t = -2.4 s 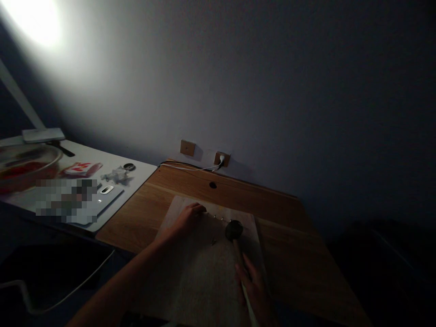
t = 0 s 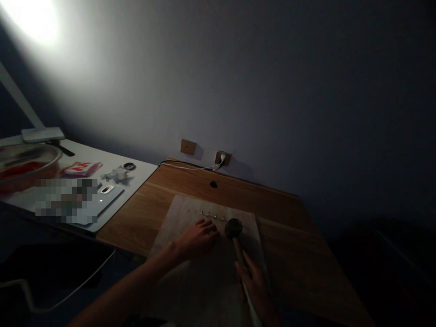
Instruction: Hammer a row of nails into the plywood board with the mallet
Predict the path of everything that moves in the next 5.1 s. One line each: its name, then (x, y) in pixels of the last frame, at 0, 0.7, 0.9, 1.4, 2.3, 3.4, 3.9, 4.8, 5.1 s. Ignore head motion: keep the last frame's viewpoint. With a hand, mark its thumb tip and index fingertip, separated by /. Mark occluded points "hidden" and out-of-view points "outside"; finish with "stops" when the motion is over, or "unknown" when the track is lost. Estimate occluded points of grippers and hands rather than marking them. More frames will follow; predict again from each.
rubber mallet with pale handle: (242, 265) (241, 266) (241, 265) (241, 265) (212, 240) (242, 267) (242, 266) (204, 239) (202, 239)
small metal nail: hidden (219, 254) (219, 254) (219, 254) hidden hidden (189, 209) stops
left hand: (216, 241)/(216, 239) (193, 214)/(198, 215) (192, 212)/(198, 211) (193, 212)/(197, 212) (191, 213)/(197, 202) (209, 244)/(212, 248) (185, 211)/(190, 209) (185, 210)/(190, 201) (186, 210)/(190, 201)
right hand: (237, 260)/(237, 250) (236, 261)/(237, 252) (236, 260)/(239, 250) (235, 260)/(237, 250) (201, 229)/(202, 221) (237, 261)/(236, 251) (237, 260)/(240, 252) (193, 229)/(192, 227) (191, 229)/(191, 224)

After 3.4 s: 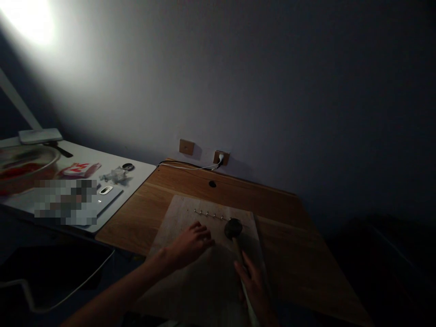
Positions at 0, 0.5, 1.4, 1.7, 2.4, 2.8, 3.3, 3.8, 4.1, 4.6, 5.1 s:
rubber mallet with pale handle: (241, 265) (241, 264) (202, 238) (199, 238) hidden hidden (223, 268) stops
plywood board: (202, 260) (202, 260) (202, 260) (202, 260) (202, 260) (202, 260) (207, 258) (259, 259) (288, 264) (289, 265) (293, 265)
left hand: (208, 243)/(212, 246) (185, 210)/(189, 209) (184, 210)/(189, 200) (185, 209)/(189, 201) (186, 213)/(190, 203) (181, 224)/(182, 226) (159, 247)/(166, 240) (217, 258)/(220, 263) (241, 261)/(249, 252) (254, 276)/(259, 268) (268, 296)/(274, 284)
right hand: (235, 259)/(235, 249) (236, 258)/(239, 250) (192, 228)/(191, 226) (190, 228)/(190, 224) unknown

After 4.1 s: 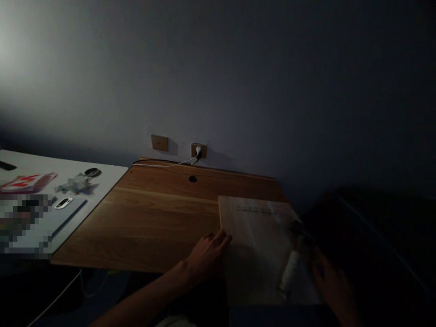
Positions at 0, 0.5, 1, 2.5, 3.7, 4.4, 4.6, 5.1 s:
plywood board: (268, 247) (269, 247) (272, 247) (178, 263) stops
left hand: (223, 254)/(230, 244) (235, 266)/(239, 258) (248, 284)/(254, 271) (132, 261)/(141, 250) (156, 203)/(158, 206) (163, 204)/(160, 209) (159, 203)/(159, 207) (168, 216)/(172, 213)
right hand: (315, 263)/(311, 253) (323, 268)/(324, 263) (325, 267)/(325, 263) (243, 247)/(243, 243) (217, 194)/(212, 203) (201, 206)/(204, 211) (205, 200)/(204, 208) (193, 211)/(195, 213)

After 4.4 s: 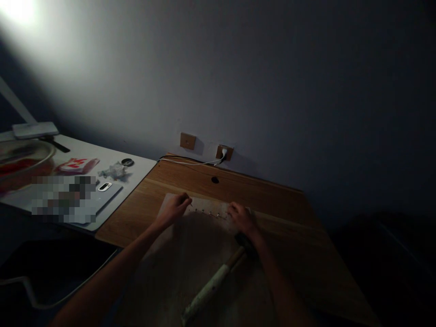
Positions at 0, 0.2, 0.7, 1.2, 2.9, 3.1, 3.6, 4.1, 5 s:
plywood board: (201, 259) (201, 259) (201, 259) (201, 259) (201, 259) (201, 259) (201, 259) (201, 259) (179, 237)
bunch of small metal nails: hidden hidden hidden hidden (205, 219) (205, 218) (207, 228) (196, 225) (178, 219)
left hand: (191, 200)/(187, 205) (188, 198)/(187, 203) (193, 212)/(196, 210) (198, 208)/(196, 211) (215, 214)/(220, 218) (213, 213)/(215, 216) (216, 228)/(208, 235) (207, 241)/(214, 236) (141, 220)/(144, 211)
right hand: (227, 208)/(229, 213) (233, 203)/(231, 210) (217, 211)/(220, 213) (222, 202)/(222, 208) (207, 217)/(201, 216) (207, 215)/(199, 213) (228, 220)/(225, 213) (265, 251)/(263, 244) (228, 256)/(231, 245)

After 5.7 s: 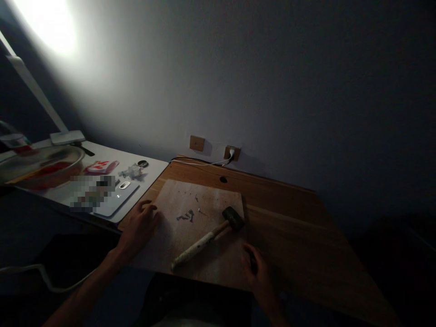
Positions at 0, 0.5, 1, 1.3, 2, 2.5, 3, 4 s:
rubber mallet with pale handle: (212, 235) (212, 235) (258, 266) (270, 271) (304, 270) (300, 269) (299, 270) hidden
plywood board: (197, 229) (226, 252) stops
small metal nail: hidden hidden hidden hidden (247, 215) (259, 219) (257, 217) (258, 214)
left hand: (157, 213)/(156, 211) (185, 234)/(190, 230) (229, 231)/(230, 234) (225, 227)/(231, 229) (246, 217)/(247, 217) (255, 221)/(258, 221) (250, 218)/(256, 218) (252, 218)/(257, 216)
right hand: (244, 254)/(241, 246) (291, 273)/(288, 271) (249, 265)/(245, 253) (249, 264)/(251, 262) (282, 263)/(283, 255) (278, 263)/(279, 257) (277, 265)/(280, 257) unknown

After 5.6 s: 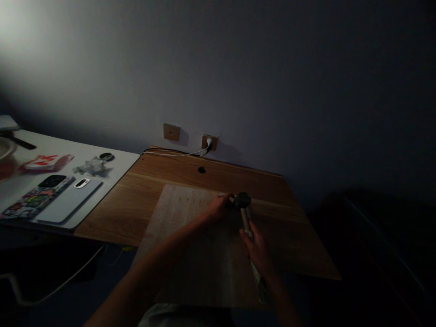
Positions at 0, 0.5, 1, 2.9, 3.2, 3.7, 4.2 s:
rubber mallet with pale handle: (250, 239) (254, 247) (252, 250) (242, 237) (240, 236) (243, 245) (242, 250)
left hand: (229, 208)/(235, 199) (229, 208)/(234, 199) (214, 229)/(217, 225) (219, 206)/(226, 195) (219, 206)/(226, 195) (211, 215)/(214, 211) (211, 217)/(215, 220)
right hand: (239, 228)/(241, 219) (244, 235)/(244, 227) (244, 240)/(245, 230) (234, 227)/(236, 217) (232, 227)/(234, 216) (237, 240)/(239, 229) (236, 245)/(238, 235)

